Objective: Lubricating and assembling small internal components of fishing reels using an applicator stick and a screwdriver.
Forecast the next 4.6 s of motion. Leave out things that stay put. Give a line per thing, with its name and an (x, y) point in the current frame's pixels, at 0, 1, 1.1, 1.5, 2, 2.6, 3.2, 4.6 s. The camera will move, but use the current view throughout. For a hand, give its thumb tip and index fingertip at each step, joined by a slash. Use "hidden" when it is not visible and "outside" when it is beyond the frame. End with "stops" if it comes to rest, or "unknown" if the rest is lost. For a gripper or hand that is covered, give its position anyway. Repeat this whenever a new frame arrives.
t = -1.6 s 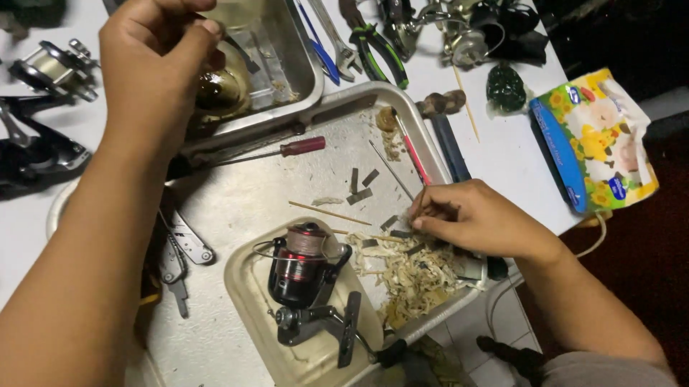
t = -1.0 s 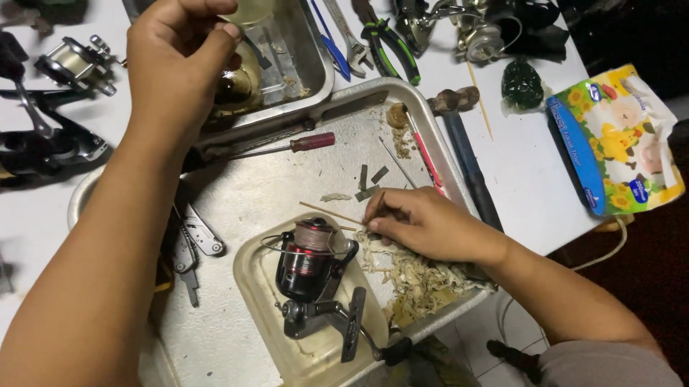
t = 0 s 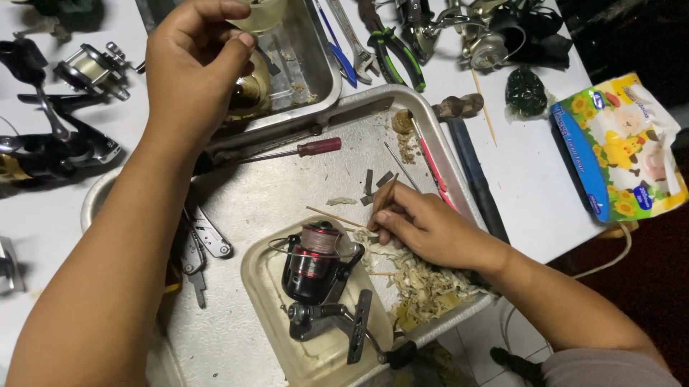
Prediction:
thin wooden applicator stick: (384, 200) (384, 198) (385, 196) (407, 203) (396, 235) (383, 275) stops
left hand: (246, 37)/(245, 17) (244, 38)/(245, 15) (245, 36)/(246, 17) (243, 34)/(241, 14) (234, 24)/(225, 1) (206, 12)/outside (205, 14)/outside (210, 22)/outside
right hand: (380, 217)/(374, 220) (380, 213)/(369, 217) (382, 210)/(372, 215) (401, 219)/(394, 225) (415, 262)/(406, 260) (356, 158)/(344, 151) outside outside

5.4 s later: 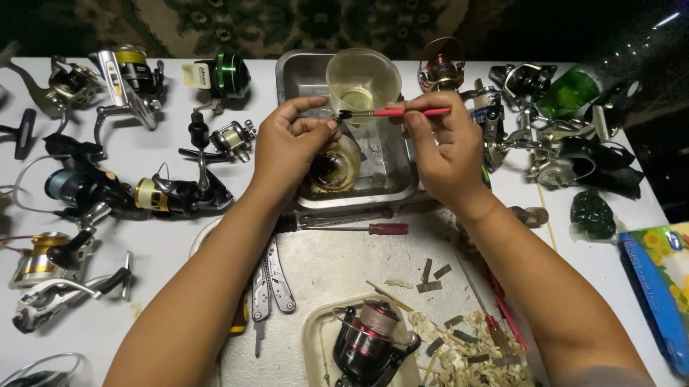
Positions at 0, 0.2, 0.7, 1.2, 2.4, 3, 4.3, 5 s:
small red-handled brush: (394, 112) (390, 114) (397, 112) (396, 121) (396, 87) hidden (381, 103) (381, 103)
crumpled stained tissue: hidden hidden hidden hidden hidden hidden (459, 259) (385, 174)
left hand: (331, 127)/(323, 101) (331, 126)/(323, 100) (326, 122)/(325, 105) (335, 124)/(333, 113) (343, 132)/(343, 119) (345, 128)/(341, 122) (356, 133)/(357, 117) (375, 160)/(370, 106)
right hand: (412, 111)/(410, 107) (405, 114)/(401, 111) (413, 111)/(410, 107) (412, 120)/(409, 117) (405, 90)/(402, 80) (473, 187)/(469, 185) (479, 237)/(463, 228) (385, 158)/(381, 145)

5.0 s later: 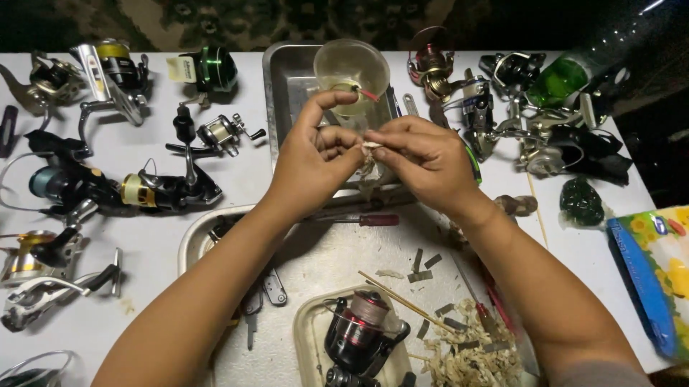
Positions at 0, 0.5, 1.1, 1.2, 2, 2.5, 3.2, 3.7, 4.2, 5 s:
left hand: (361, 152)/(355, 98) (370, 155)/(352, 110) (366, 151)/(354, 107) (367, 153)/(350, 110) (368, 156)/(365, 114) (362, 154)/(354, 113) (359, 146)/(354, 113) (353, 138)/(355, 127) (364, 145)/(363, 136) (360, 141)/(365, 142)
right hand: (370, 151)/(366, 137) (376, 161)/(379, 151) (378, 152)/(377, 143) (378, 158)/(379, 148) (376, 158)/(377, 149) (373, 153)/(371, 146) (390, 132)/(386, 125) (376, 145)/(377, 131) (374, 147)/(372, 135) (382, 142)/(375, 134)

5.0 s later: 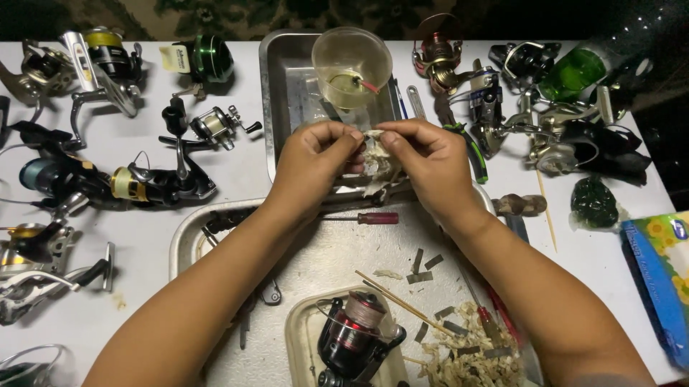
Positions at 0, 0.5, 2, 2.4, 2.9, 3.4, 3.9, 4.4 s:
tiny round metal reel part: (364, 133) (370, 137) (370, 141) (359, 131) (369, 141) (368, 144) (372, 142) (375, 145)
left hand: (358, 135)/(364, 136) (371, 142)/(372, 142) (363, 144)/(373, 146) (352, 131)/(361, 136) (365, 144)/(371, 149) (365, 148)/(373, 152) (362, 142)/(371, 147) (361, 142)/(371, 148)
right hand: (381, 137)/(374, 128) (378, 141)/(373, 131) (381, 145)/(375, 135) (380, 144)/(384, 133) (370, 148)/(371, 135) (369, 153)/(368, 141) (381, 144)/(376, 130) (378, 149)/(375, 131)

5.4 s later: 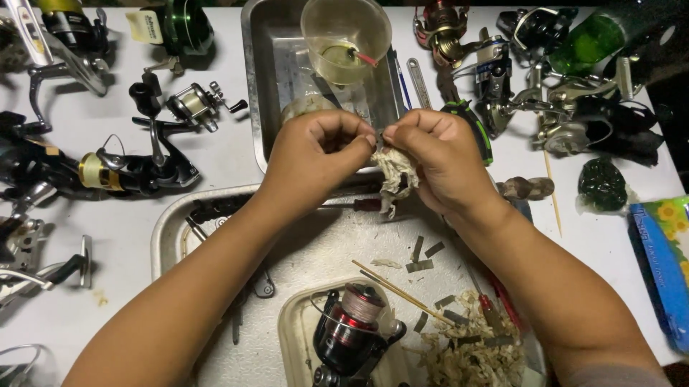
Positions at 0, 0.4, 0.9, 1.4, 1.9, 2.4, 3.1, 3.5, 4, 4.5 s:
crumpled stained tissue: (395, 175) (395, 177) (396, 176) (395, 175) (388, 172) (389, 172) (385, 173) (386, 173) (386, 175) (376, 161)
left hand: (368, 139)/(377, 134) (367, 142)/(375, 136) (370, 141)/(376, 139) (370, 141)/(377, 142) (370, 141)/(375, 138) (369, 144)/(373, 142) (367, 143)/(370, 148) (363, 145)/(371, 148) (366, 150)/(370, 145) (360, 145)/(363, 143)
right hand: (389, 132)/(390, 134) (388, 132)/(389, 137) (386, 133)/(388, 137) (389, 133)/(390, 137) (383, 136)/(384, 136) (378, 140)/(380, 137) (376, 149)/(376, 146) (377, 144)/(373, 144) (375, 145)/(373, 142) (374, 141)/(367, 138)

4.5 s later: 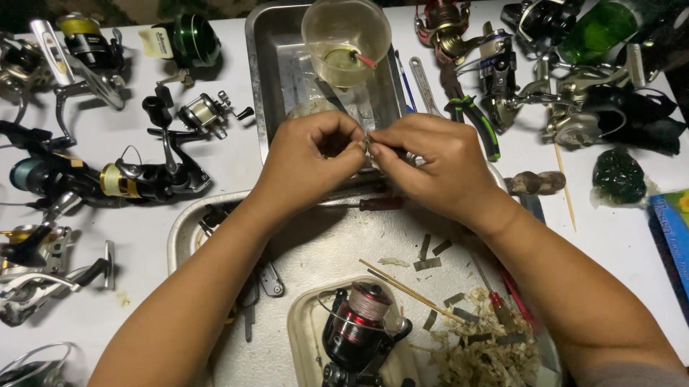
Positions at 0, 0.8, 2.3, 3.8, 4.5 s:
crumpled stained tissue: (377, 161) (377, 169) (379, 172) (381, 184) (376, 170)
tiny round metal reel part: (367, 144) (369, 147) (374, 155) (375, 160) (371, 148)
left hand: (362, 146)/(364, 144) (369, 147)/(366, 149) (372, 157)/(375, 158) (374, 167)/(373, 167) (371, 156)/(370, 155)
right hand: (374, 142)/(367, 139) (371, 148)/(368, 150) (376, 155)/(378, 153) (379, 167)/(382, 164) (379, 150)/(377, 148)

